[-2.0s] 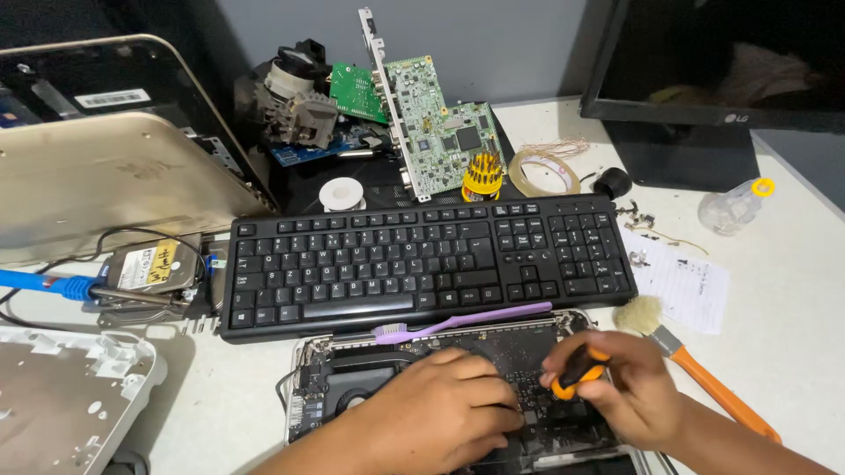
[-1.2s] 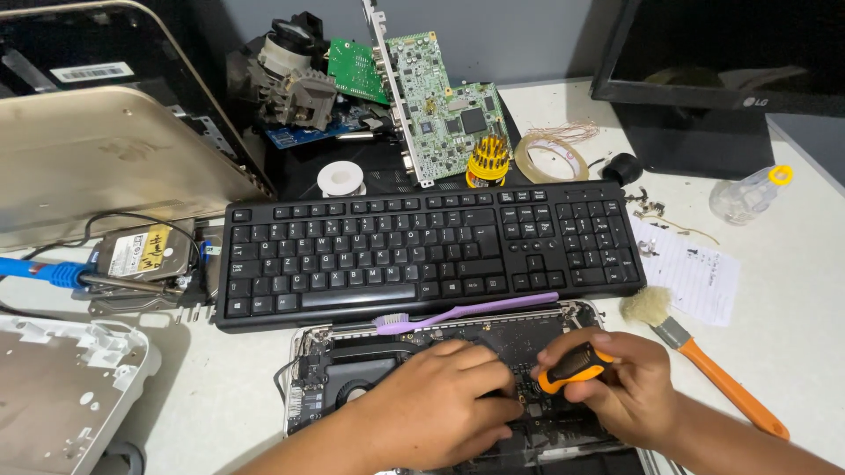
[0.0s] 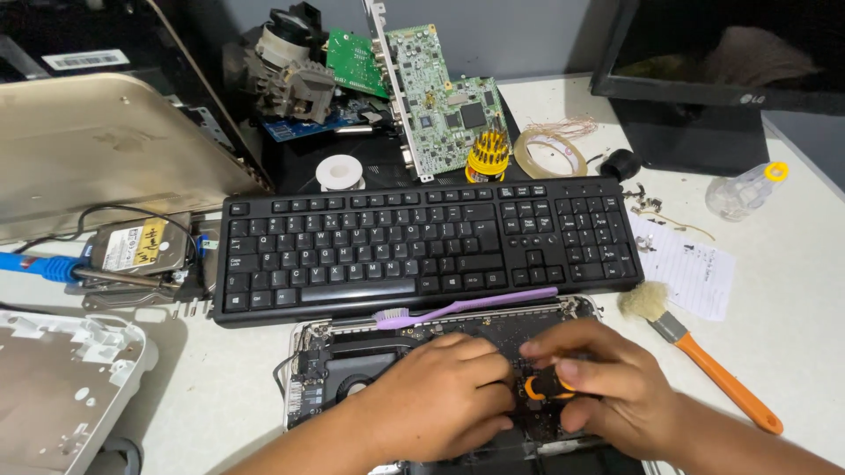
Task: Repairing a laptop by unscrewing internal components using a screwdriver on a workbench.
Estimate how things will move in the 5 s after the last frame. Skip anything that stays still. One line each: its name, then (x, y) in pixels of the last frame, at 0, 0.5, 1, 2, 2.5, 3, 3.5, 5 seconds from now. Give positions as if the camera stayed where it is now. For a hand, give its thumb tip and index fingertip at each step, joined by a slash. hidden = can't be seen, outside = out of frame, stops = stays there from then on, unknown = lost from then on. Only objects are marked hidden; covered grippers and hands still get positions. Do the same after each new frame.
orange and black screwdriver: (548, 385) (552, 380) (552, 371) (552, 381) (556, 339) (562, 354) (552, 385) (568, 392)
left hand: (511, 425)/(502, 406) (510, 421)/(506, 400) (509, 425)/(518, 401) (509, 425)/(519, 401) (506, 423)/(523, 407) (508, 421)/(520, 405) stops
right hand: (576, 420)/(561, 369) (592, 400)/(571, 370) (588, 393)/(555, 342) (562, 398)/(573, 364) (545, 373)/(558, 274) (550, 389)/(571, 311) (546, 408)/(557, 351) (588, 409)/(584, 380)

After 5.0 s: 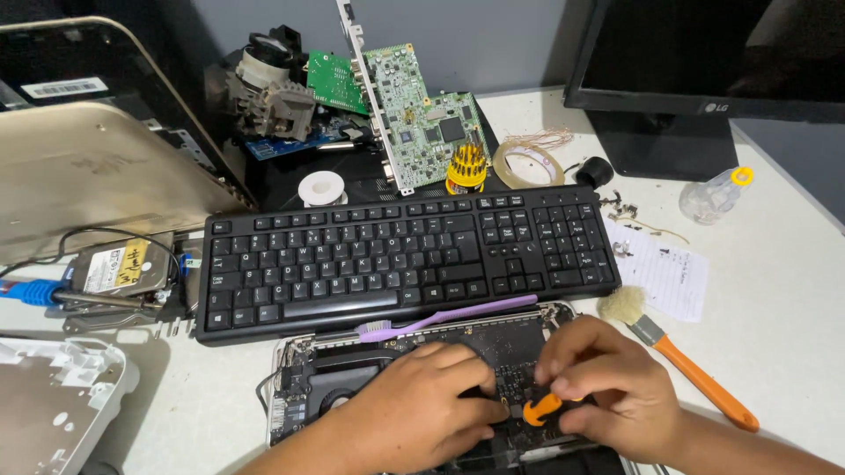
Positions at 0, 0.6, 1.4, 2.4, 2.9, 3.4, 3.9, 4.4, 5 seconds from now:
orange and black screwdriver: (545, 405) (546, 391) (548, 406) (543, 400) (547, 384) (533, 415) (524, 425) (520, 383) (524, 401)
left hand: (491, 435)/(503, 414) (494, 434)/(505, 413) (491, 433)/(503, 413) (493, 439)/(508, 423) (487, 459)/(499, 444) (491, 464)/(508, 452) (493, 465)/(497, 456) stops
right hand: (565, 421)/(560, 393) (586, 376)/(552, 360) (573, 411)/(554, 385) (565, 410)/(562, 392) (538, 424)/(558, 338) (515, 449)/(531, 384) (505, 455)/(522, 415) (512, 420)/(511, 328) (521, 444)/(521, 356)

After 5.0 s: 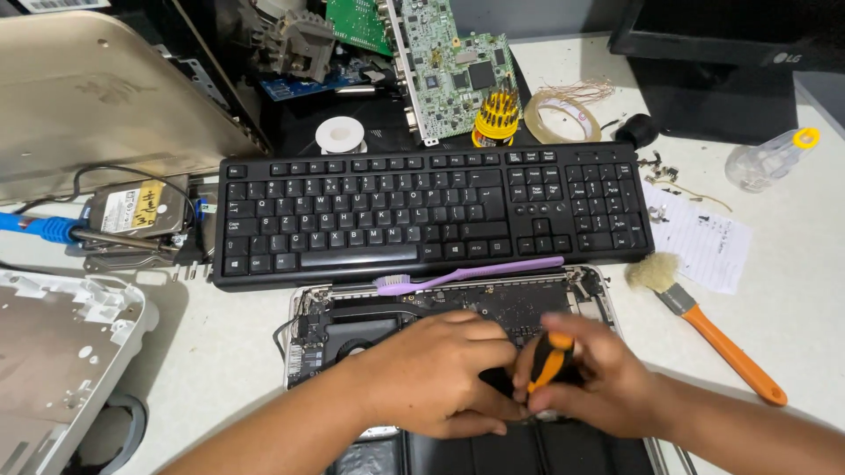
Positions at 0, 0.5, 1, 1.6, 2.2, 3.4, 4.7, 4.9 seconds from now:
orange and black screwdriver: (545, 367) (556, 369) (551, 403) (555, 365) (542, 391) (544, 403) (538, 376) (536, 378)
right hand: (537, 409)/(546, 321) (542, 412)/(563, 321) (523, 437)/(538, 389) (544, 396)/(575, 308) (535, 406)/(545, 365) (535, 420)/(541, 380) (539, 407)/(528, 326) (537, 412)/(525, 329)

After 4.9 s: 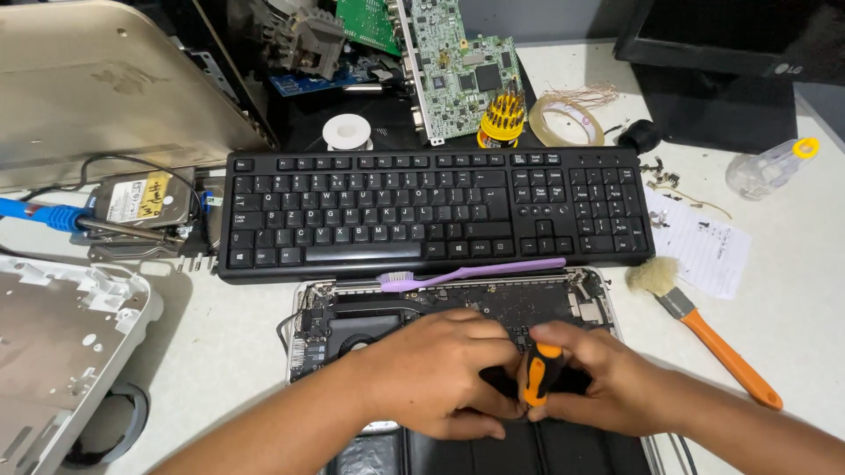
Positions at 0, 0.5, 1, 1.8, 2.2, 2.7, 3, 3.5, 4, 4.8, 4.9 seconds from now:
orange and black screwdriver: (539, 377) (545, 349) (537, 361) (529, 336) (530, 336) (535, 343) (535, 348) (546, 326) (538, 339) (536, 376) (536, 384)
left hand: (503, 434)/(518, 418) (506, 437)/(520, 416) (509, 433)/(514, 414) (505, 434)/(511, 403) (510, 435)/(512, 403) (507, 433)/(499, 401) (509, 429)/(504, 407) (506, 426)/(503, 404) (508, 422)/(502, 399) stops
right hand: (538, 412)/(529, 329) (537, 394)/(545, 287) (536, 401)/(532, 313) (521, 387)/(522, 280) (523, 384)/(525, 279) (529, 400)/(530, 283) (531, 399)/(527, 294) (536, 370)/(562, 268) (532, 380)/(544, 284) (519, 398)/(533, 348) (521, 397)/(535, 383)

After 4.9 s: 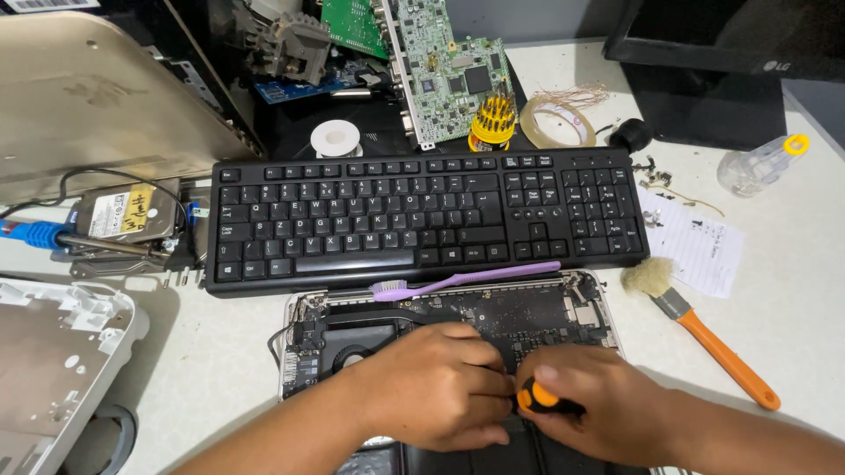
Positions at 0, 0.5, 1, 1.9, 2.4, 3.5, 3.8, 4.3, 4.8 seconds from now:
orange and black screwdriver: (536, 395) (550, 370) (544, 344) (541, 364) (538, 367) (553, 299) (553, 300) (559, 295) (578, 282)
left hand: (514, 435)/(504, 407) (514, 435)/(503, 409) (510, 449)/(509, 419) (513, 431)/(501, 412) (515, 427)/(488, 403) (504, 438)/(516, 412) (514, 437)/(505, 419) (519, 432)/(519, 422) (520, 403)/(508, 397)
right hand: (521, 408)/(534, 394) (521, 400)/(533, 369) (530, 400)/(546, 272) (538, 418)/(536, 305) (535, 411)/(533, 318) (530, 356)/(573, 232) (528, 359)/(575, 234) (531, 351)/(580, 232) (541, 333)/(608, 218)

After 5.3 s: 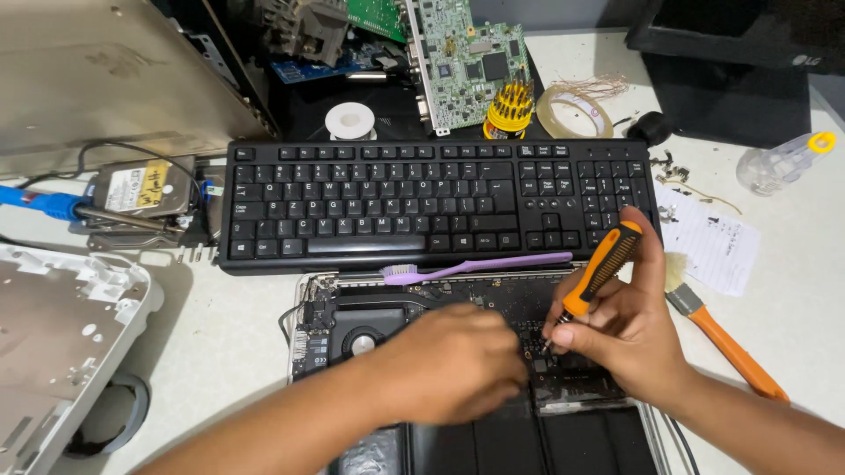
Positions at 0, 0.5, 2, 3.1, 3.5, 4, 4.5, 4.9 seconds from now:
orange and black screwdriver: (593, 281) (593, 337) (603, 301) (570, 321) (484, 345) (476, 349) (473, 371) (472, 392)
left hand: (513, 395)/(516, 379) (533, 391)/(521, 381) (514, 321)/(520, 319) (391, 409)/(413, 362) (394, 405)/(407, 368) (390, 396)/(409, 359) (385, 407)/(393, 371) (386, 408)/(408, 357)
right hand: (554, 333)/(623, 215) (581, 390)/(639, 287) (615, 319)/(651, 283) (568, 329)/(578, 262) (481, 361)/(486, 326) (471, 367)/(472, 329) (459, 391)/(472, 360) (462, 406)/(473, 384)

